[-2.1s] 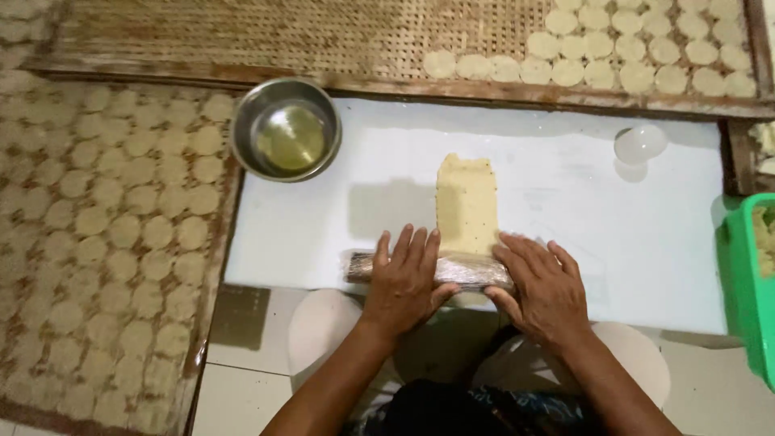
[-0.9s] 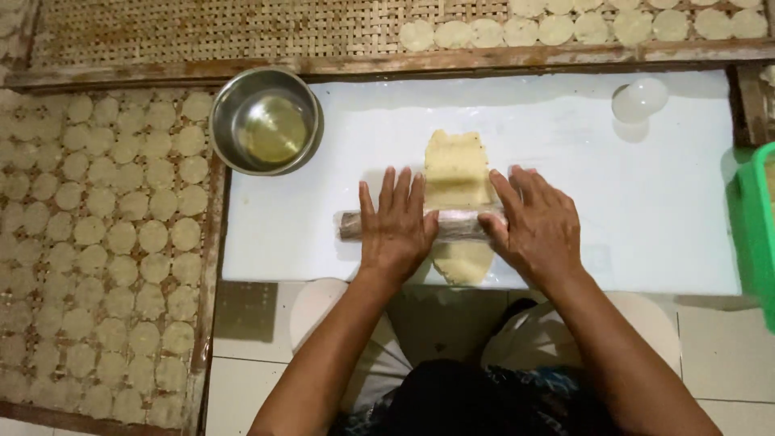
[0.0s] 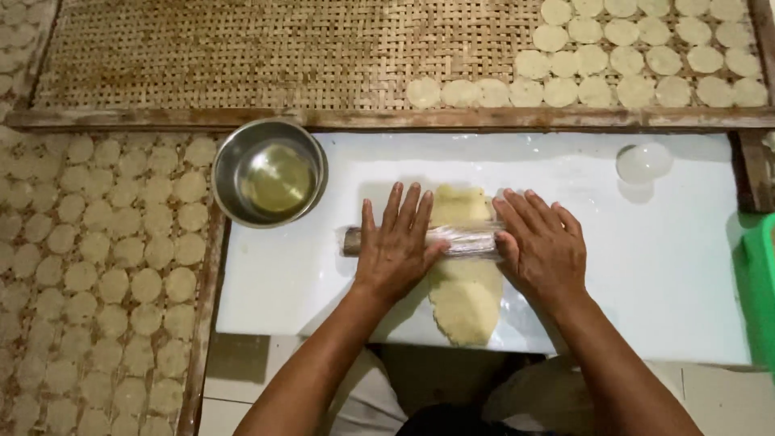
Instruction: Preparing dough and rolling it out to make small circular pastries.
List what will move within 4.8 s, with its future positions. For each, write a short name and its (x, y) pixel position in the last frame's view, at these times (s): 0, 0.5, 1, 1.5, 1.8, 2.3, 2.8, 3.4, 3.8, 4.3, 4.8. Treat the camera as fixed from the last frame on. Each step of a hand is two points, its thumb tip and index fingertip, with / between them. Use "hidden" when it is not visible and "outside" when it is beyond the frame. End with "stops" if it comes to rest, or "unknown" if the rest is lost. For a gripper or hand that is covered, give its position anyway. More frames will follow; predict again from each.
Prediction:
plastic-wrapped wooden rolling pin: (453, 241) (452, 224) (453, 197) (458, 193) (457, 214) (456, 239) (458, 217) (454, 166) (455, 206) (457, 222) (455, 223)
left hand: (444, 241)/(425, 191) (436, 206)/(437, 160) (425, 162)/(427, 110) (407, 150)/(425, 94) (417, 191)/(405, 142) (425, 245)/(402, 202) (437, 205)/(412, 157) (405, 112)/(423, 64) (408, 177)/(406, 125) (425, 208)/(405, 184) (424, 216)/(404, 190)
right hand: (498, 230)/(500, 201) (499, 196)/(491, 164) (495, 151)/(493, 114) (487, 149)/(487, 112) (491, 187)/(494, 150) (495, 240)/(507, 197) (502, 214)/(517, 171) (490, 119)/(492, 89) (490, 177)/(494, 144) (504, 206)/(503, 176) (503, 217)/(504, 180)

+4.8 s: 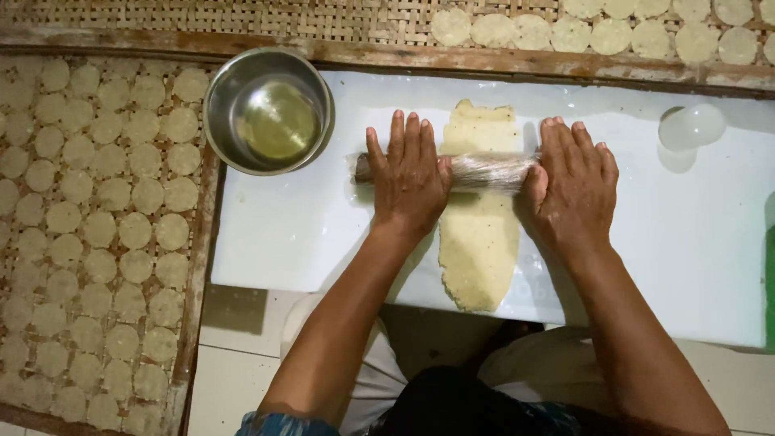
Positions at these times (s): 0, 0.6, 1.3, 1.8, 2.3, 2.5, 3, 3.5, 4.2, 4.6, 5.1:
plastic-wrapped wooden rolling pin: (480, 172) (479, 194) (475, 194) (477, 224) (481, 256) (479, 262) (474, 271) (479, 295) (477, 316) (468, 289) (471, 231)
left hand: (444, 160)/(423, 125) (462, 172)/(424, 114) (446, 148)/(435, 84) (444, 188)/(429, 132) (449, 245)/(433, 197) (451, 254)/(432, 201) (452, 224)/(428, 171) (438, 261)/(432, 211) (437, 314)/(420, 268) (433, 261)/(418, 214) (428, 168)/(447, 111)
right hand: (539, 170)/(550, 124) (529, 197)/(545, 150) (510, 150)/(519, 107) (517, 196)/(519, 152) (539, 248)/(543, 203) (535, 262)/(546, 214) (529, 232)/(531, 196) (539, 278)/(534, 243) (534, 326)/(555, 287) (531, 270)/(538, 232) (518, 167)/(526, 137)

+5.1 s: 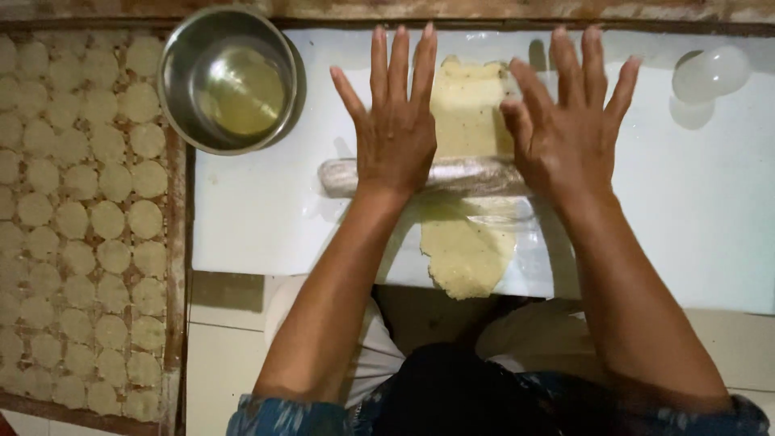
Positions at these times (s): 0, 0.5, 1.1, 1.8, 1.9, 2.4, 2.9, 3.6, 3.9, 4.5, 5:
plastic-wrapped wooden rolling pin: (460, 177) (466, 233) (462, 232) (462, 230) (461, 227) (465, 264) (467, 263) (463, 170) (467, 215) (466, 213) (464, 154)
left hand: (409, 109)/(426, 35) (450, 227)/(424, 180) (427, 253)/(432, 212) (420, 255)/(420, 214) (419, 255)/(418, 212) (428, 274)/(431, 235) (458, 286)/(433, 216) (446, 115)/(439, 39) (445, 193)/(423, 130) (424, 230)/(423, 187) (451, 151)/(437, 71)
right hand: (510, 98)/(519, 62) (510, 237)/(529, 190) (478, 310)/(483, 291) (476, 290)/(469, 281) (478, 294)/(469, 281) (501, 293)/(509, 242) (492, 287)/(512, 235) (519, 116)/(517, 82) (506, 196)/(516, 151) (510, 244)/(523, 197) (513, 128)/(517, 86)

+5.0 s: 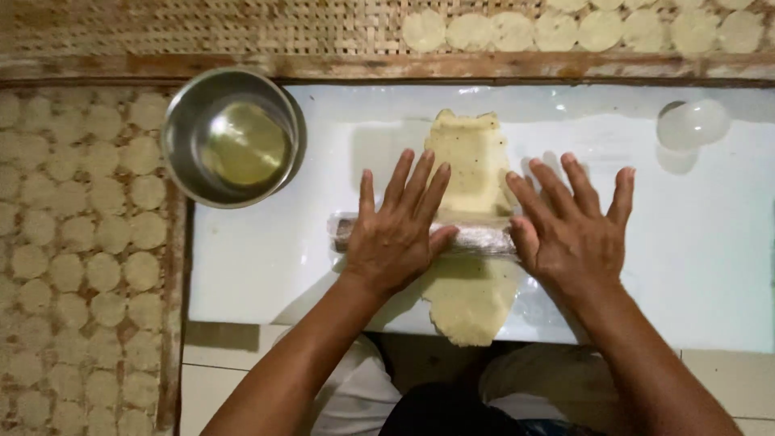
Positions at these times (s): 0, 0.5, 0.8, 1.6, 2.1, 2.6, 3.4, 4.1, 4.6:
plastic-wrapped wooden rolling pin: (470, 237) (465, 176) (472, 182) (477, 265) (474, 188) (473, 149) (474, 127) (467, 175) (472, 214)
left hand: (457, 234)/(443, 165) (399, 129)/(437, 56) (410, 124)/(427, 52) (420, 283)/(418, 239) (446, 182)/(430, 109) (432, 109)/(440, 42) (432, 58)/(427, 2) (424, 129)/(398, 71) (419, 220)/(389, 170)
right hand: (515, 215)/(516, 177) (519, 108)/(521, 111) (520, 118)/(530, 114) (522, 292)/(531, 248) (510, 172)/(525, 122) (524, 105)/(526, 56) (539, 62)/(529, 13) (516, 142)/(526, 90) (536, 224)/(556, 174)

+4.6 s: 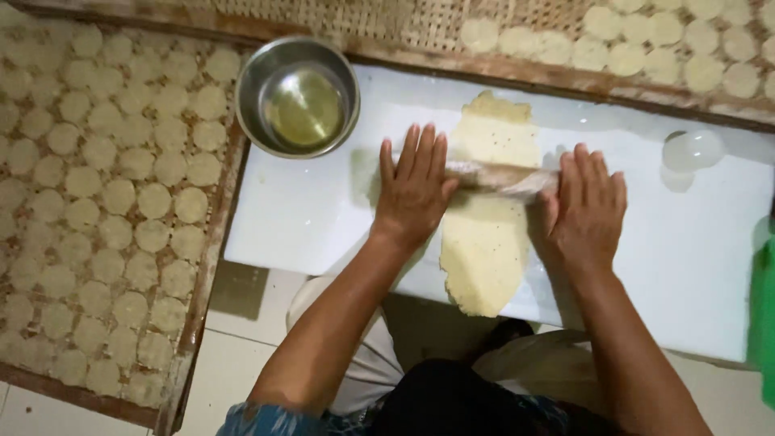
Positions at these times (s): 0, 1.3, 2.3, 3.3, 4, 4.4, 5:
plastic-wrapped wooden rolling pin: (499, 179) (490, 256) (489, 219) (491, 250) (493, 270) (495, 279) (492, 266)
left hand: (453, 181)/(438, 135) (463, 244)/(443, 194) (466, 192)/(450, 144) (466, 197)/(461, 138) (450, 243)/(463, 182) (482, 233)/(464, 170) (455, 218)/(453, 159)
right hand: (549, 193)/(569, 154) (532, 247)/(550, 206) (520, 201)/(529, 174) (525, 207)/(532, 173) (539, 256)/(536, 217) (530, 252)/(542, 209) (537, 229)/(544, 197)

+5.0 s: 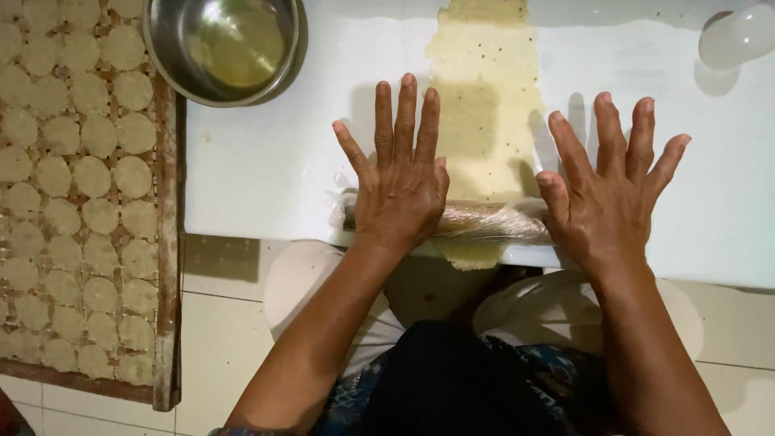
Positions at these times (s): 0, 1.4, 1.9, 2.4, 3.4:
plastic-wrapped wooden rolling pin: (487, 220) (473, 162) (471, 154) (477, 222) (485, 173)
left hand: (441, 164)/(428, 91) (465, 129)/(439, 44) (462, 119)/(424, 31) (453, 249)/(435, 202) (453, 184)/(432, 133)
right hand: (541, 172)/(550, 123) (525, 121)/(531, 68) (513, 127)/(536, 65) (490, 257)/(531, 207) (508, 194)/(527, 147)

